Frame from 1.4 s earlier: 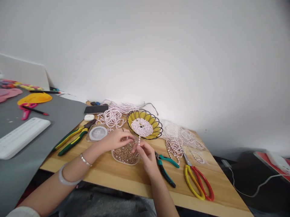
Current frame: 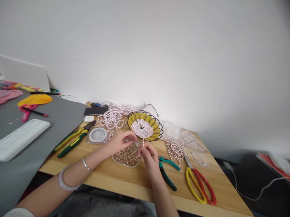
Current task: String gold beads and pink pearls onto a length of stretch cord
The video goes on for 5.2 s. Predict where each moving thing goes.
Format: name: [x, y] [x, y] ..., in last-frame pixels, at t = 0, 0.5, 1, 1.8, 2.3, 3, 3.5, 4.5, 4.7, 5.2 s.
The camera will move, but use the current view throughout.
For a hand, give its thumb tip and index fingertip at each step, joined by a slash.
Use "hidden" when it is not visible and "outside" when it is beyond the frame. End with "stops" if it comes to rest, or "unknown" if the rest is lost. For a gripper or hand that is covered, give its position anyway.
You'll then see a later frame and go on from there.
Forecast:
cord strung with pink pearls and gold beads: [143, 143] [137, 145] [137, 146] stops
left hand: [133, 142]/[136, 141] [133, 135]/[134, 130] [133, 136]/[134, 130] [134, 141]/[132, 133] [134, 142]/[133, 135] [134, 140]/[132, 133] [134, 141]/[133, 136] stops
right hand: [142, 146]/[140, 154] [137, 149]/[139, 159] [137, 150]/[139, 159] [138, 152]/[139, 161] [138, 150]/[140, 160] [138, 150]/[141, 160] [139, 150]/[141, 160] stops

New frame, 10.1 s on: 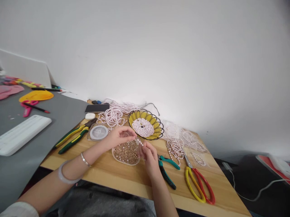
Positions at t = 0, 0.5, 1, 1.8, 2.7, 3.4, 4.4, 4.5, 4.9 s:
cord strung with pink pearls and gold beads: [140, 143] [140, 143] [139, 145] [140, 143] [140, 143] [144, 142] [146, 140] [145, 140] [142, 142]
left hand: [136, 139]/[136, 138] [136, 138]/[134, 137] [136, 139]/[136, 138] [135, 137]/[136, 136] [136, 137]/[135, 136] [134, 134]/[133, 134] [129, 142]/[133, 143] [130, 141]/[134, 142] [134, 136]/[132, 132]

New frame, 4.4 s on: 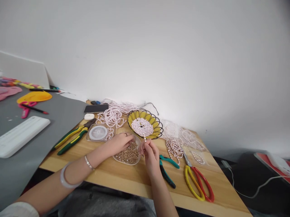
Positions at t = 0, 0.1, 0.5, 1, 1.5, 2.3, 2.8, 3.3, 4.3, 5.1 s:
cord strung with pink pearls and gold beads: [145, 140] [145, 140] [141, 142] stops
left hand: [129, 142]/[133, 143] [129, 141]/[133, 142] [133, 136]/[131, 132] [133, 135]/[133, 131] [134, 136]/[133, 131] [133, 137]/[135, 132] stops

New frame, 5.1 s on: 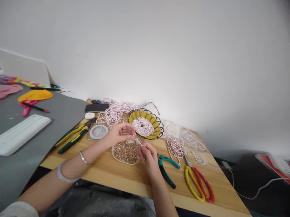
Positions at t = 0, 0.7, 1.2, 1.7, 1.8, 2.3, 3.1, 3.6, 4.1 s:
left hand: [135, 138]/[135, 132] [135, 138]/[135, 133] [135, 138]/[135, 133] [134, 137]/[135, 133] [134, 135]/[134, 131] [131, 146]/[134, 146] [120, 158]/[121, 161] [121, 159]/[122, 162] [123, 159]/[126, 163]

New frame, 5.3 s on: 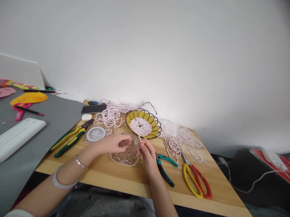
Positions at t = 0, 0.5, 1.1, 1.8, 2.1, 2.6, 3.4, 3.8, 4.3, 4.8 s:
cord strung with pink pearls and gold beads: [140, 140] [138, 142] [138, 144] [139, 145] [139, 145] [138, 144] [136, 143] [135, 142] [134, 143] [142, 140]
left hand: [125, 147]/[128, 148] [130, 139]/[132, 139] [130, 135]/[135, 135] [132, 138]/[132, 138] [131, 138]/[133, 138] [132, 138]/[133, 139] [132, 140]/[135, 140] [130, 136]/[131, 137] [129, 132]/[129, 134] [130, 137]/[132, 138]
right hand: [141, 143]/[139, 152] [140, 144]/[139, 154] [140, 146]/[140, 156] [141, 147]/[142, 157] [140, 146]/[142, 157] [140, 146]/[141, 156] [138, 145]/[139, 156] [136, 145]/[136, 155] [135, 146]/[135, 155] [142, 143]/[138, 151]

